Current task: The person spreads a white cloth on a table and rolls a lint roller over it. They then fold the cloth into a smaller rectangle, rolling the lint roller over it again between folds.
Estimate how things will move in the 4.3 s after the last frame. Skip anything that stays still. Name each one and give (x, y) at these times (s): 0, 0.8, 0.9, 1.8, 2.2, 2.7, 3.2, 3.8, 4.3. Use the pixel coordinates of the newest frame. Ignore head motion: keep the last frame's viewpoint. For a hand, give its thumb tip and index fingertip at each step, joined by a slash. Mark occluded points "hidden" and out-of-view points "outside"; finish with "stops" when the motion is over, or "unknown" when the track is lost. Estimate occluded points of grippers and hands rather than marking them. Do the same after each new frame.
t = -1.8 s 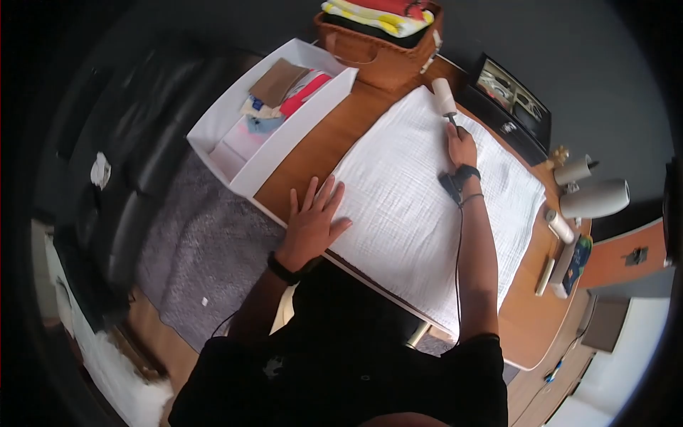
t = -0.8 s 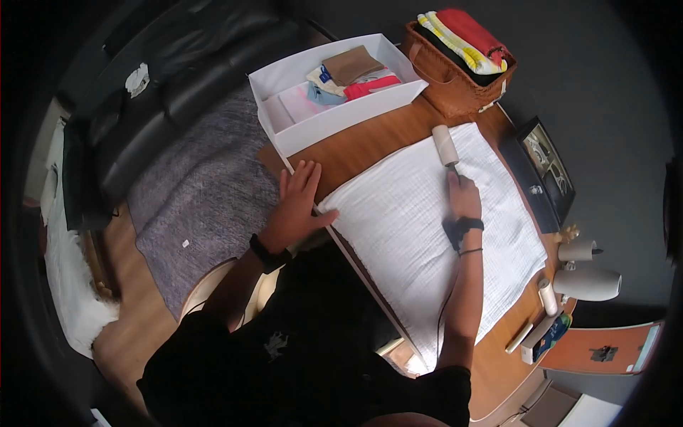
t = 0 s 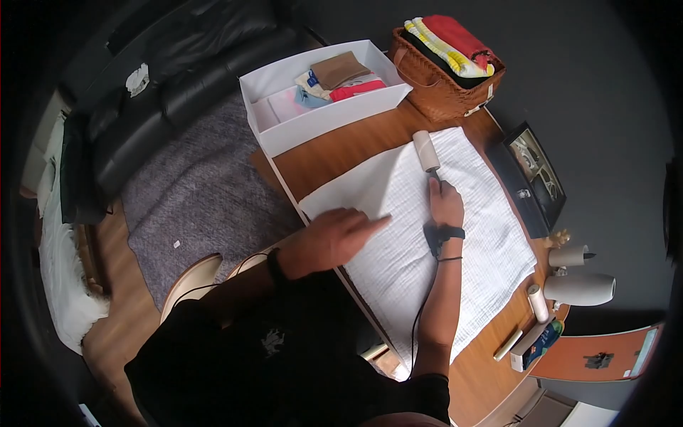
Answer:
lint roller with gray handle: (428, 158) (415, 161) (391, 168) (478, 184) (506, 210) (530, 271) (515, 266) (493, 294) (478, 296)
left hand: (364, 238)/(388, 216) (345, 237)/(355, 222) (334, 233)/(331, 223) (422, 195)/(425, 178) (463, 179)/(469, 156) (463, 184)/(469, 156) (453, 201)/(469, 155) (448, 189)/(469, 154) unknown
right hand: (433, 178)/(437, 193) (423, 182)/(428, 196) (403, 191)/(411, 202) (474, 204)/(470, 209) (494, 228)/(489, 227) (515, 281)/(511, 282) (497, 283)/(496, 285) (483, 318)/(478, 320) (473, 320)/(472, 324)

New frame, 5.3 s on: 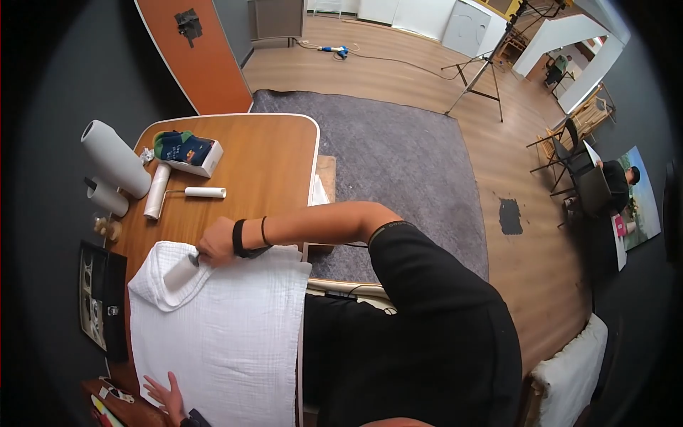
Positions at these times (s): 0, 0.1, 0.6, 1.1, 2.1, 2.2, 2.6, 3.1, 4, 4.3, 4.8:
lint roller with gray handle: (184, 271) (179, 242) (175, 259) (182, 263) (170, 293) (162, 252) (199, 249) (241, 225) (261, 248) (251, 385) (243, 333)
right hand: (203, 259)/(210, 253) (201, 246)/(208, 241) (196, 256)/(205, 248) (208, 256)/(217, 253) (186, 283)/(194, 270) (182, 249)/(194, 238) (214, 240)/(230, 231) (264, 228)/(281, 224) (294, 266)/(311, 265) (282, 382)/(286, 371) (279, 344)/(285, 333)

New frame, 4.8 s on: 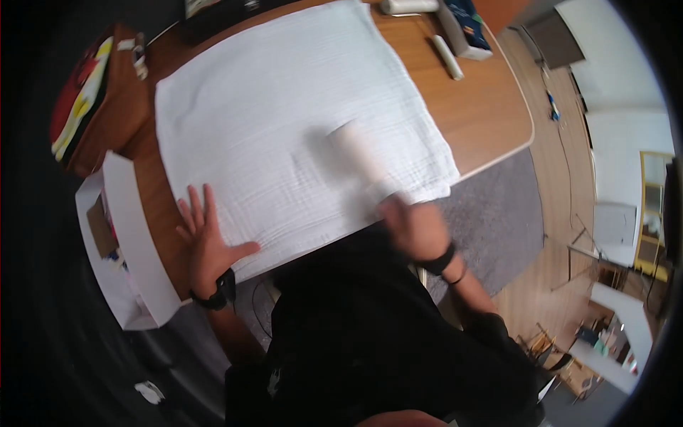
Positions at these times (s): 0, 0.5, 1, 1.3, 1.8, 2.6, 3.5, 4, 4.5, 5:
lint roller with gray handle: (365, 162) (458, 149) (348, 182) (419, 111) (265, 139) (243, 87) (331, 29) (180, 140) (302, 21) (167, 99)
right hand: (383, 209)/(393, 208) (458, 189)/(462, 200) (380, 215)/(392, 217) (425, 154)/(436, 163) (298, 165)/(311, 161) (264, 120)/(275, 120) (333, 68)/(334, 65) (208, 154)/(218, 150) (311, 43)/(323, 49) (192, 95)/(205, 88)

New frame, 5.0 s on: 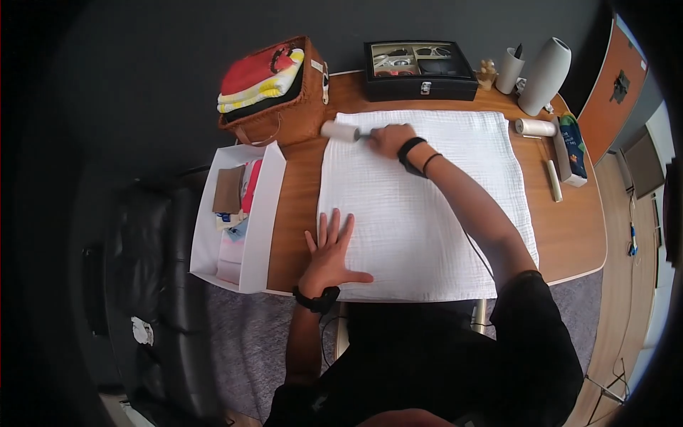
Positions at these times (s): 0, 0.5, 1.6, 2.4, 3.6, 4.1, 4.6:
lint roller with gray handle: (346, 132) (344, 146) (396, 107) (397, 106) (399, 109) (480, 127) (453, 210)
right hand: (369, 142)/(377, 141) (369, 158)/(378, 157) (408, 127)/(414, 142) (410, 126)/(415, 142) (414, 128)/(417, 143) (494, 143)/(495, 162) (476, 239)/(479, 236)

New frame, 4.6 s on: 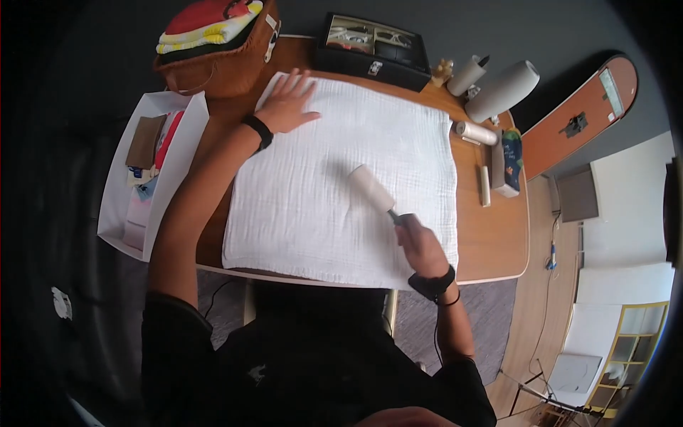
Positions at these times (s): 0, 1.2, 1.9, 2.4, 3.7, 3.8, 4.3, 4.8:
white cloth: (347, 179) (348, 198) (361, 167) (361, 174) stops
lint roller with gray handle: (378, 194) (406, 311) (457, 136) (382, 178) (412, 202) (381, 183) (460, 157) (412, 220)
left hand: (316, 117)/(313, 82) (241, 278)/(252, 266) (275, 116)/(275, 106) (319, 182)/(319, 145) (310, 222)/(311, 171) (320, 181)/(313, 138) (308, 155)/(292, 118) (305, 230)/(306, 184)
right hand: (399, 228)/(402, 225) (435, 299)/(441, 298) (468, 165)/(475, 154) (393, 203)/(400, 203) (417, 236)/(423, 239) (396, 212)/(396, 216) (460, 175)/(464, 178) (440, 245)/(444, 231)

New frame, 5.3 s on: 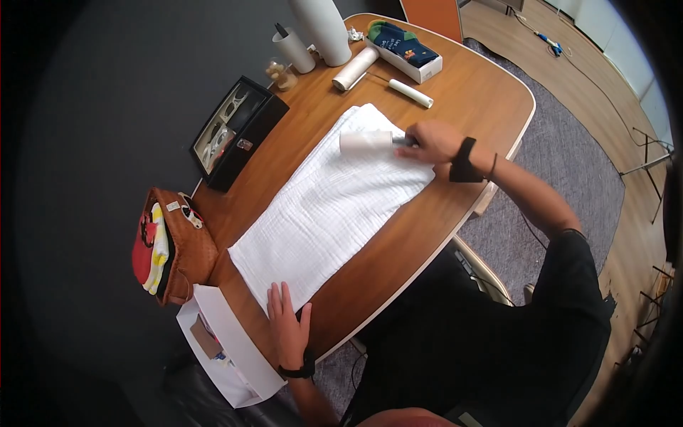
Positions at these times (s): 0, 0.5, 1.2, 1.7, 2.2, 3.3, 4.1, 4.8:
white cloth: (329, 203) (326, 195) (314, 204) (320, 271) (299, 231) stops
lint roller with gray handle: (374, 142) (331, 84) (387, 176) (372, 135) (332, 197) (404, 131) (342, 129) (340, 96)
left hand: (309, 305)/(284, 284) (308, 305)/(281, 285) (281, 310)/(278, 294) (204, 336)/(187, 323) (264, 285)/(243, 263) (303, 280)/(258, 247) (296, 297)/(256, 245) (306, 253)/(278, 226)
right hand: (400, 154)/(416, 148) (363, 106)/(369, 101) (414, 169)/(402, 153) (418, 122)/(405, 107) (365, 210)/(375, 201) (424, 156)/(437, 153) (362, 139)/(377, 142) (358, 116)/(363, 124)

